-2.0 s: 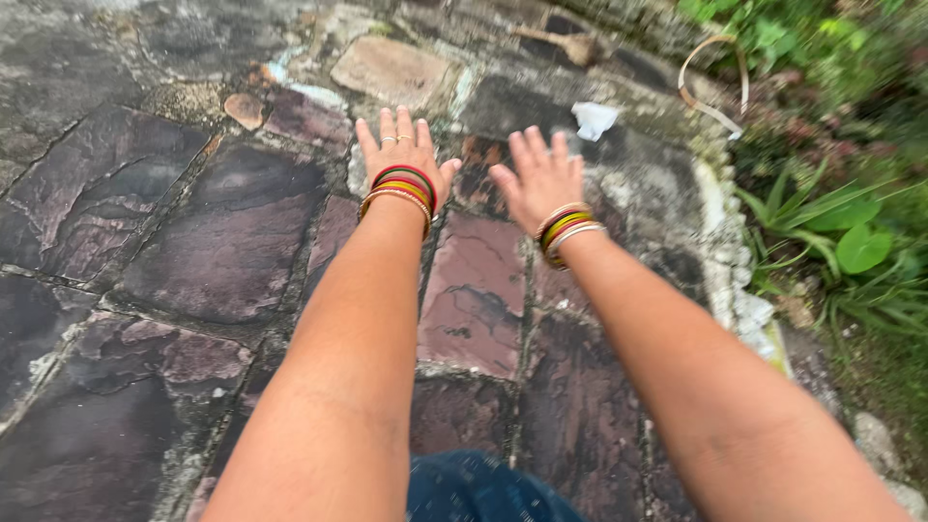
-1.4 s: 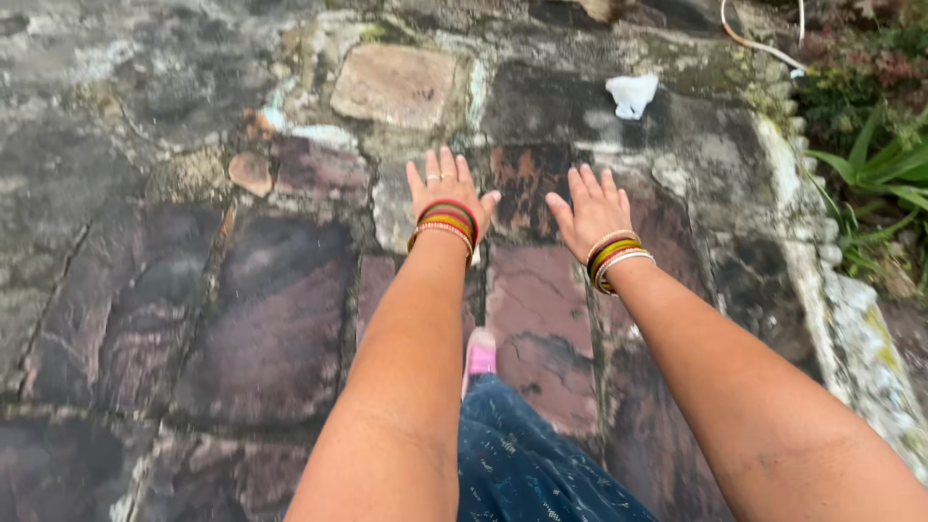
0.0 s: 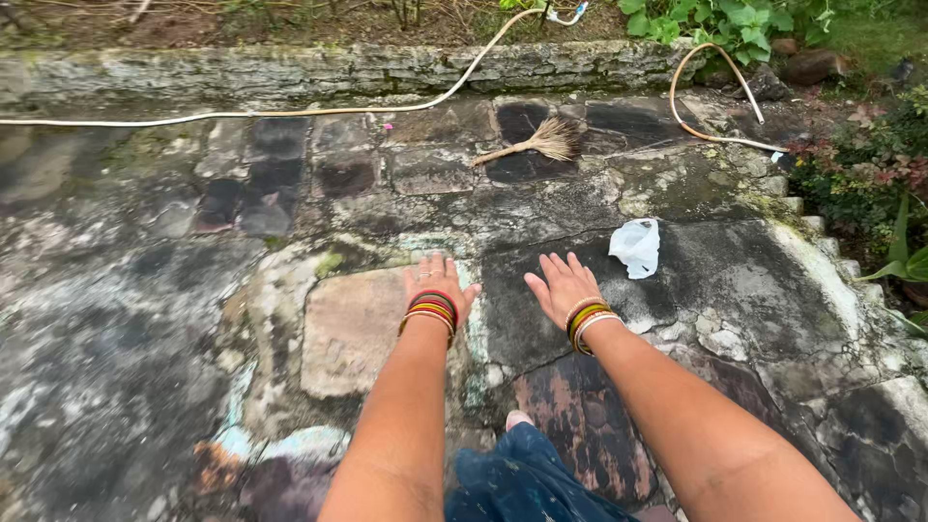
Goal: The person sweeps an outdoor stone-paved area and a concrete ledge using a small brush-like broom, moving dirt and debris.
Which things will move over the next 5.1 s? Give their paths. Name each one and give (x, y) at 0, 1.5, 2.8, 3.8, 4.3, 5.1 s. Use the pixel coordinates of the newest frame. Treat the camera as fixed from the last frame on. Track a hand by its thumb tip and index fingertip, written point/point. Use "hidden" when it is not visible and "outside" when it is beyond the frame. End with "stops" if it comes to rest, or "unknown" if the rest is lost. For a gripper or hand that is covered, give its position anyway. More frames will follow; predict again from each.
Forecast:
left hand: (477, 286)/(446, 255) (464, 3)/outside outside outside outside outside
right hand: (530, 279)/(545, 255) (505, 1)/outside outside outside outside outside

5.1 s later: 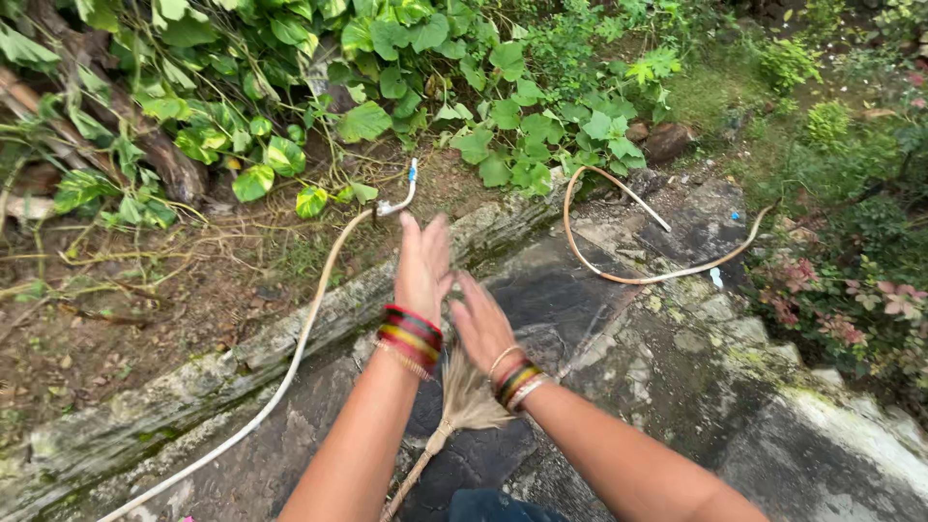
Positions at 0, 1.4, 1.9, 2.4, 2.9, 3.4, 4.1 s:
left hand: (393, 216)/(446, 218) (452, 302)/(448, 309) (362, 255)/(364, 300) (393, 337)/(394, 358) (404, 363)/(410, 332) (348, 326)/(400, 298) (454, 325)/(481, 296)
right hand: (454, 299)/(460, 271) (429, 339)/(408, 325) (384, 339)/(373, 315) (393, 424)/(370, 378) (461, 312)/(424, 302) (466, 370)/(455, 371) (486, 330)/(454, 335)

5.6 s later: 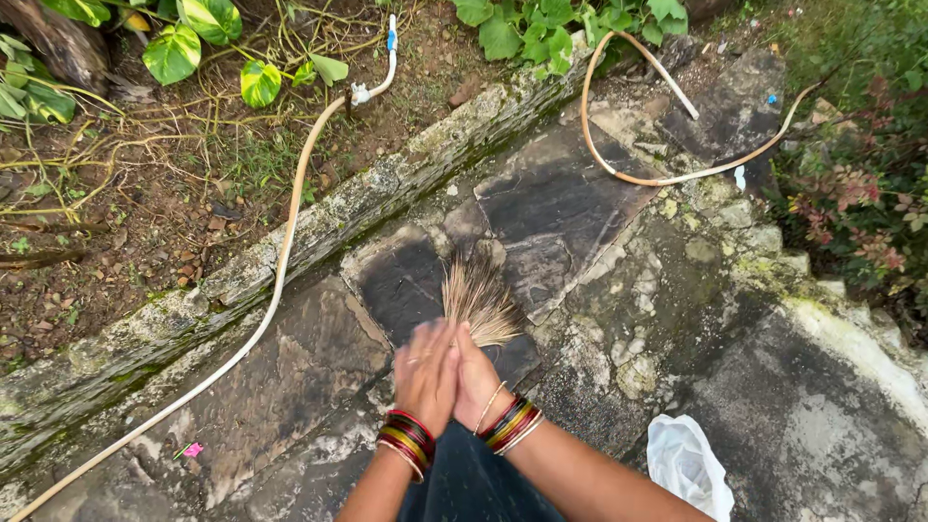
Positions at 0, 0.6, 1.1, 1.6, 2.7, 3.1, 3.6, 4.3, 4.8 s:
straw hand broom: (476, 307) (476, 307) (476, 307) (438, 296) (666, 276) outside outside hidden outside
left hand: (455, 355)/(448, 322) (440, 413)/(419, 397) (450, 393)/(434, 372) (444, 404)/(435, 385) (515, 412)/(513, 409) (543, 405)/(540, 415) (651, 503)/(612, 500) outside outside
right hand: (469, 326)/(432, 328) (467, 355)/(461, 372) (460, 353)/(466, 358) (476, 338)/(473, 342) (506, 372)/(498, 385) (560, 419)/(528, 433) outside outside outside

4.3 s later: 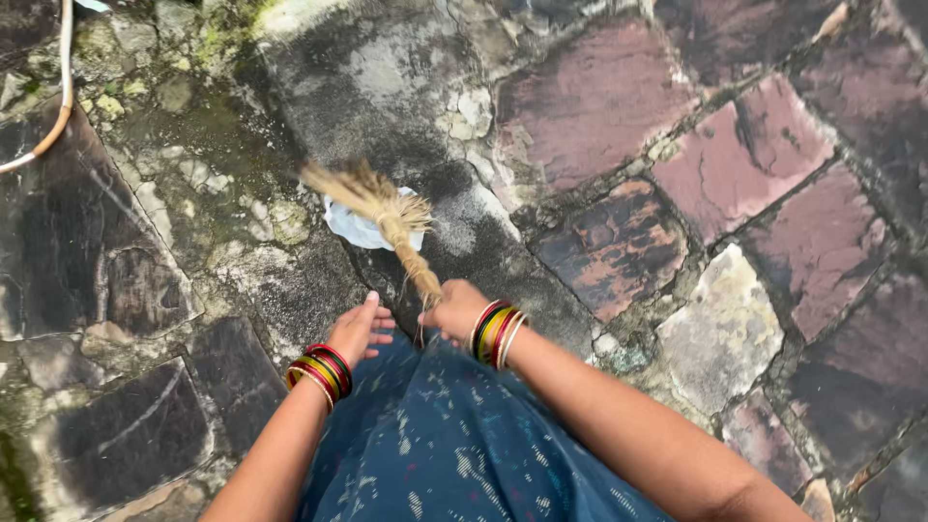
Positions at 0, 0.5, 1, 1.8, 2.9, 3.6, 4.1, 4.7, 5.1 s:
straw hand broom: (397, 236) (443, 69) outside outside outside outside outside outside outside
left hand: (371, 295)/(387, 316) (429, 184)/(450, 208) (516, 81)/(519, 106) outside outside outside outside outside outside
right hand: (420, 318)/(434, 316) (458, 175)/(462, 181) (491, 109)/(489, 113) outside outside outside outside outside outside

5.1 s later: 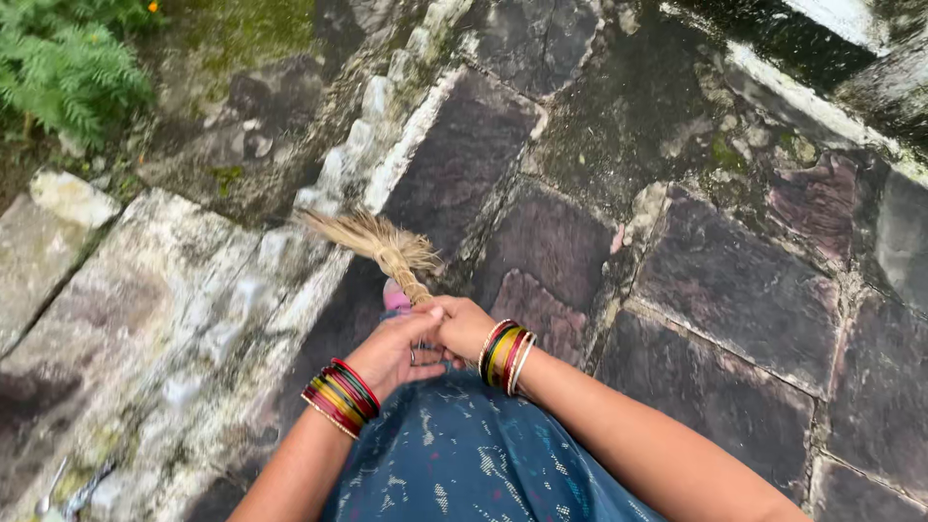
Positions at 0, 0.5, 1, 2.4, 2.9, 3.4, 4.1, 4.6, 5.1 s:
straw hand broom: (393, 264) (421, 123) (394, 26) outside outside outside outside outside outside
left hand: (435, 312)/(450, 324) (450, 141)/(459, 164) (421, 28)/(432, 53) outside outside outside outside outside outside
right hand: (431, 329)/(411, 313) (447, 172)/(430, 171) (418, 71)/(407, 74) outside outside outside outside outside outside

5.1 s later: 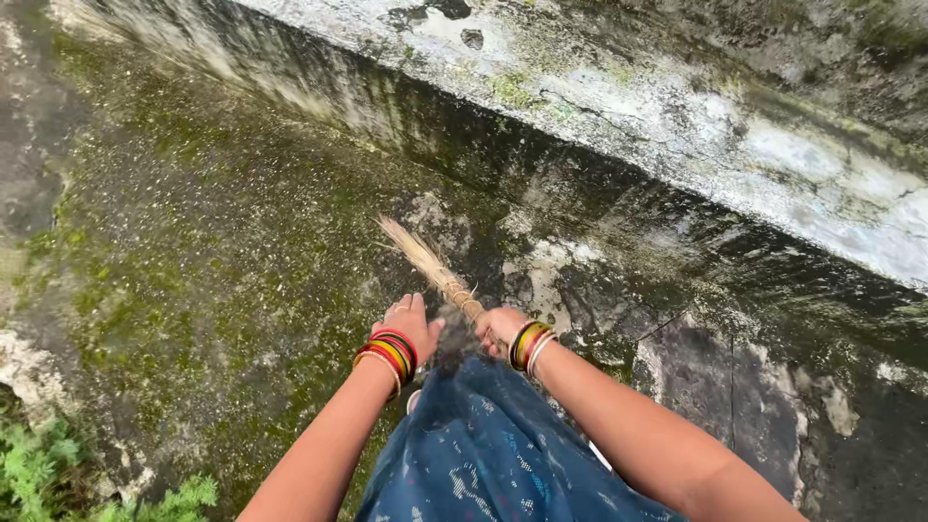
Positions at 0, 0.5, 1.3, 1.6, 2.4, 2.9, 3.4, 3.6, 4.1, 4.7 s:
straw hand broom: (442, 277) (472, 217) (391, 245) (436, 187) (301, 274) (434, 198) (329, 233) (315, 223) (405, 170) (331, 214)
left hand: (440, 324)/(415, 300) (467, 253)/(439, 235) (437, 249)/(407, 237) (426, 240)/(397, 230) (339, 298)/(310, 291) (322, 283)/(297, 283) (318, 244)/(303, 250) (314, 229)/(300, 237) (268, 222)/(254, 233) (300, 264)/(291, 275)
right hand: (477, 330)/(482, 332) (488, 275)/(489, 281) (454, 264)/(452, 268) (503, 252)/(505, 244) (387, 292)/(388, 283) (464, 237)/(472, 237) (384, 232)/(392, 231) (391, 218)/(398, 220) (446, 197)/(454, 199) (380, 221)/(384, 225)

